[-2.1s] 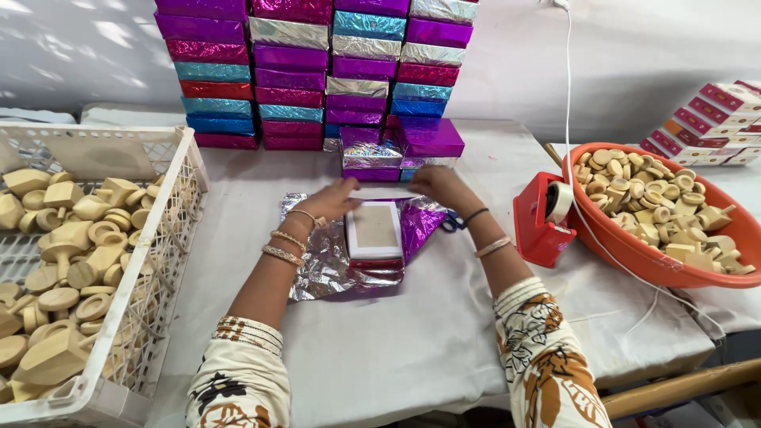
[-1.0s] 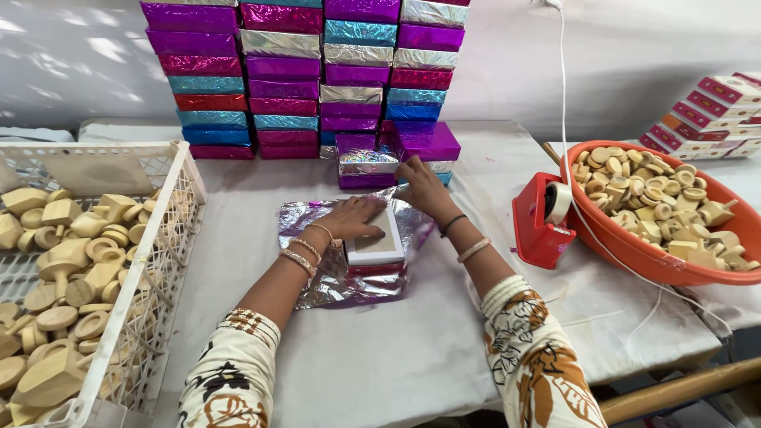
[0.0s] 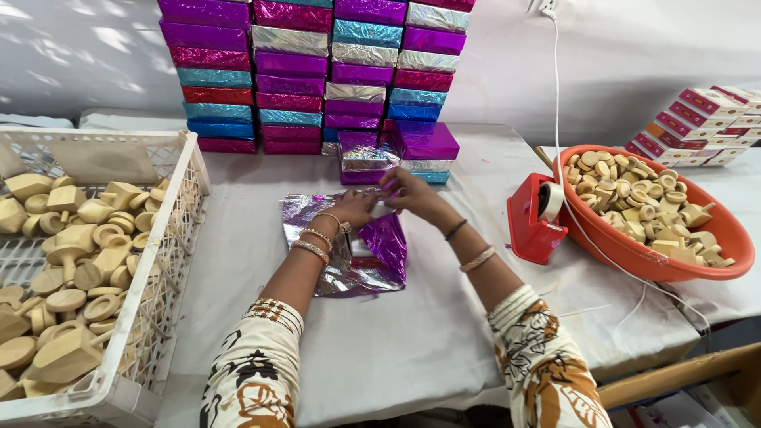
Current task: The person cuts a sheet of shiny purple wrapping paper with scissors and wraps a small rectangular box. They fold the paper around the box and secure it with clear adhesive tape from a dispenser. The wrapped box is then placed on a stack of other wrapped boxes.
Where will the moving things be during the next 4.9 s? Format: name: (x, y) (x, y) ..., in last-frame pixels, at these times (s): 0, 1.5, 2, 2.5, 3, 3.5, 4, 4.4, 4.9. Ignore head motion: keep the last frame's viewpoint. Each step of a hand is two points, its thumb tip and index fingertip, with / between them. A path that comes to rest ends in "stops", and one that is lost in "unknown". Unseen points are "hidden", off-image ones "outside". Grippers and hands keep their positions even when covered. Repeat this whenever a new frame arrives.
left hand: (376, 220)/(379, 196) (347, 272)/(352, 265) (364, 202)/(369, 194) (361, 211)/(362, 202) (363, 213)/(368, 194) (364, 221)/(358, 208) (354, 238)/(360, 213) (349, 236)/(373, 219) (349, 232)/(371, 223)
right hand: (385, 202)/(382, 184) (355, 226)/(356, 210) (354, 241)/(359, 193) (375, 262)/(368, 214) (389, 264)/(374, 220) (394, 262)/(378, 226) (394, 269)/(378, 231) (401, 189)/(395, 185) (378, 173)/(377, 172)

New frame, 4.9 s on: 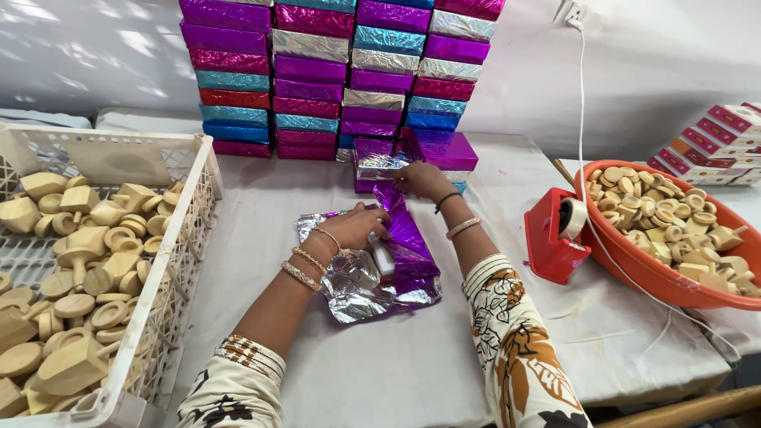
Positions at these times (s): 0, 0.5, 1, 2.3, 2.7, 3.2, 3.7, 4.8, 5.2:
left hand: (366, 248)/(389, 240) (367, 250)/(390, 240) (370, 252)/(391, 239) (371, 251)/(390, 236) (370, 253)/(389, 236) (372, 211)/(376, 206) (381, 195)/(386, 189) (383, 195)/(386, 194) (403, 188)/(386, 190)
right hand: (398, 187)/(397, 186) (403, 182)/(402, 179) (400, 178)/(402, 168) (437, 293)/(432, 280) (423, 258)/(428, 255) (399, 264)/(386, 227) (398, 268)/(383, 229) (394, 271)/(380, 232) (391, 271)/(379, 233)

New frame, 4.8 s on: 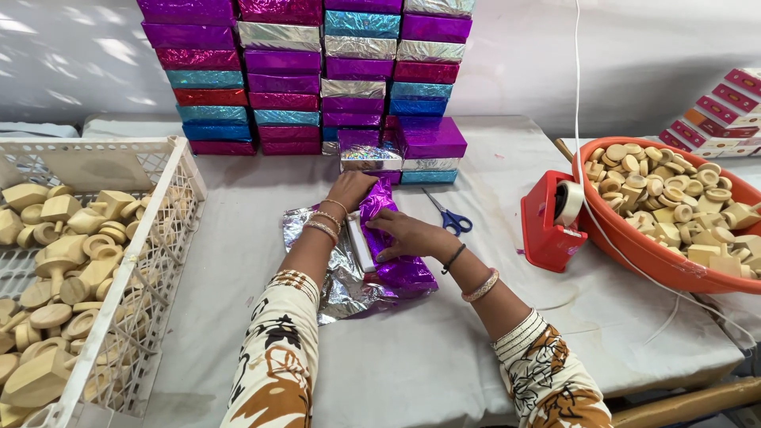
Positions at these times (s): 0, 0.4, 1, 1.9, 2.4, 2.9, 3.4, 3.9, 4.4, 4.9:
shiny purple foil wrapping sheet: (363, 250) (361, 254) (355, 251) (355, 249) (350, 247) (348, 247) (345, 242) (348, 242) stops
left hand: (370, 185)/(374, 183) (389, 175)/(373, 179) (384, 173)/(378, 178) (363, 171)/(347, 182) (353, 170)/(346, 168) (355, 214)/(362, 200) (366, 245)/(354, 198) (371, 246)/(354, 196) stops
right hand: (379, 262)/(365, 223) (378, 262)/(364, 224) (372, 261)/(358, 224) (371, 259)/(355, 223) (367, 257)/(353, 221) (364, 253)/(357, 223) (380, 231)/(376, 200) (562, 204)/(577, 215) (561, 210)/(566, 218) (569, 207)/(563, 211)

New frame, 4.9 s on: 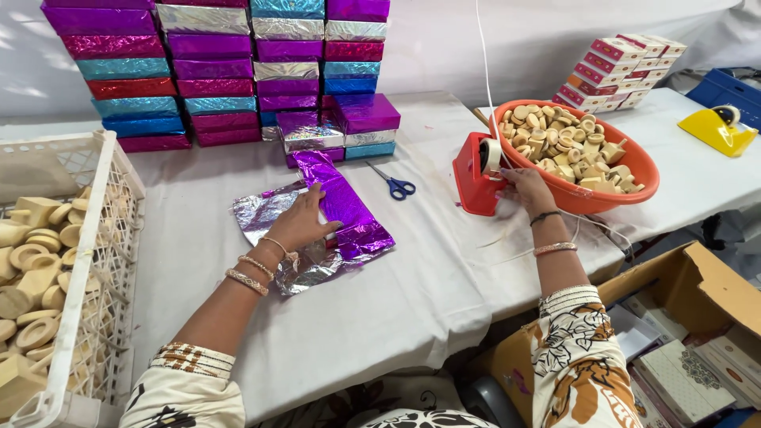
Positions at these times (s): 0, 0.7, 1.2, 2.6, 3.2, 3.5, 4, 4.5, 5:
left hand: (339, 226)/(316, 181) (339, 225)/(316, 181) (342, 228)/(312, 177) (341, 232)/(311, 182) (341, 232)/(312, 183) (341, 232)/(314, 182) (285, 207)/(257, 185) (255, 205)/(234, 205) (278, 244)/(259, 209)
right hand: (503, 168)/(499, 173) (502, 183)/(503, 185) (464, 199)/(463, 199) (322, 213)/(317, 198) (326, 212)/(330, 194) (335, 181)/(335, 179) (329, 218)/(313, 197) (329, 236)/(307, 203) (330, 238)/(308, 205)

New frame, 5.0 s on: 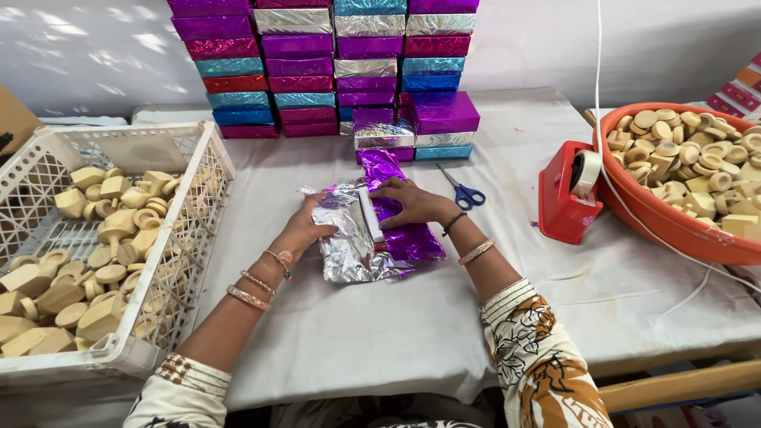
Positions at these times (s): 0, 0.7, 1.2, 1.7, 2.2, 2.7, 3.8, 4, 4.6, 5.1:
shiny purple foil wrapping sheet: (371, 222) (386, 215) (389, 215) (379, 219) (364, 218) (362, 216) (354, 220) stops
left hand: (336, 229)/(327, 195) (390, 208)/(373, 169) (403, 211)/(382, 173) (397, 204)/(384, 176) (384, 192)/(385, 183) (373, 189)/(373, 173) (314, 236)/(317, 228) (333, 191)/(342, 180) (364, 172)/(368, 171) (373, 158)/(377, 160)
right hand: (382, 231)/(368, 196) (385, 221)/(378, 190) (400, 180)/(395, 168) (388, 193)/(394, 174) (379, 193)/(385, 177) (379, 204)/(372, 184) (388, 220)/(367, 201) stops

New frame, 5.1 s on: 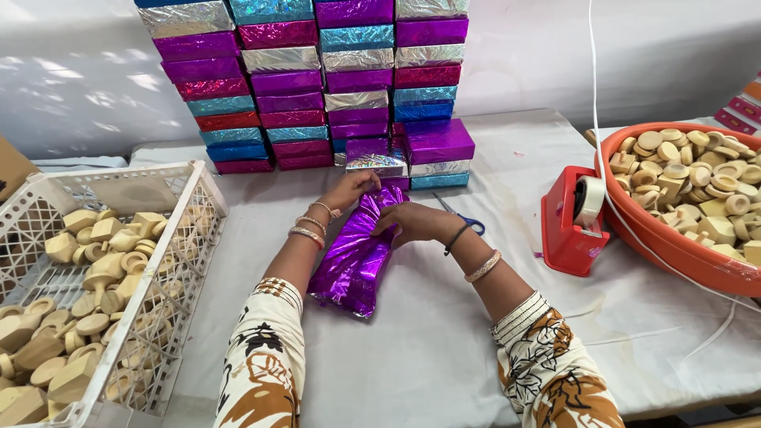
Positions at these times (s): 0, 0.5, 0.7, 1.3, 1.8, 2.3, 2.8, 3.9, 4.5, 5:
shiny purple foil wrapping sheet: (360, 250) (364, 253) (363, 254) (368, 257) (376, 256) (376, 255) (376, 253) (381, 255) (382, 255) (388, 256)
left hand: (375, 186)/(379, 188) (367, 225)/(369, 216) (375, 237)/(376, 216) (388, 242)/(382, 219) (393, 240)/(388, 217) (394, 241)/(388, 219) (395, 240)/(389, 217) (403, 242)/(391, 216) (379, 265)/(393, 230) (398, 277)/(400, 230)
right hand: (394, 250)/(372, 235) (394, 248)/(373, 234) (394, 241)/(380, 233) (368, 196)/(378, 192) (386, 171)/(397, 177) (385, 171)/(397, 171) (422, 161)/(423, 148) (397, 223)/(413, 193) (398, 225)/(417, 194) (403, 221)/(418, 192)

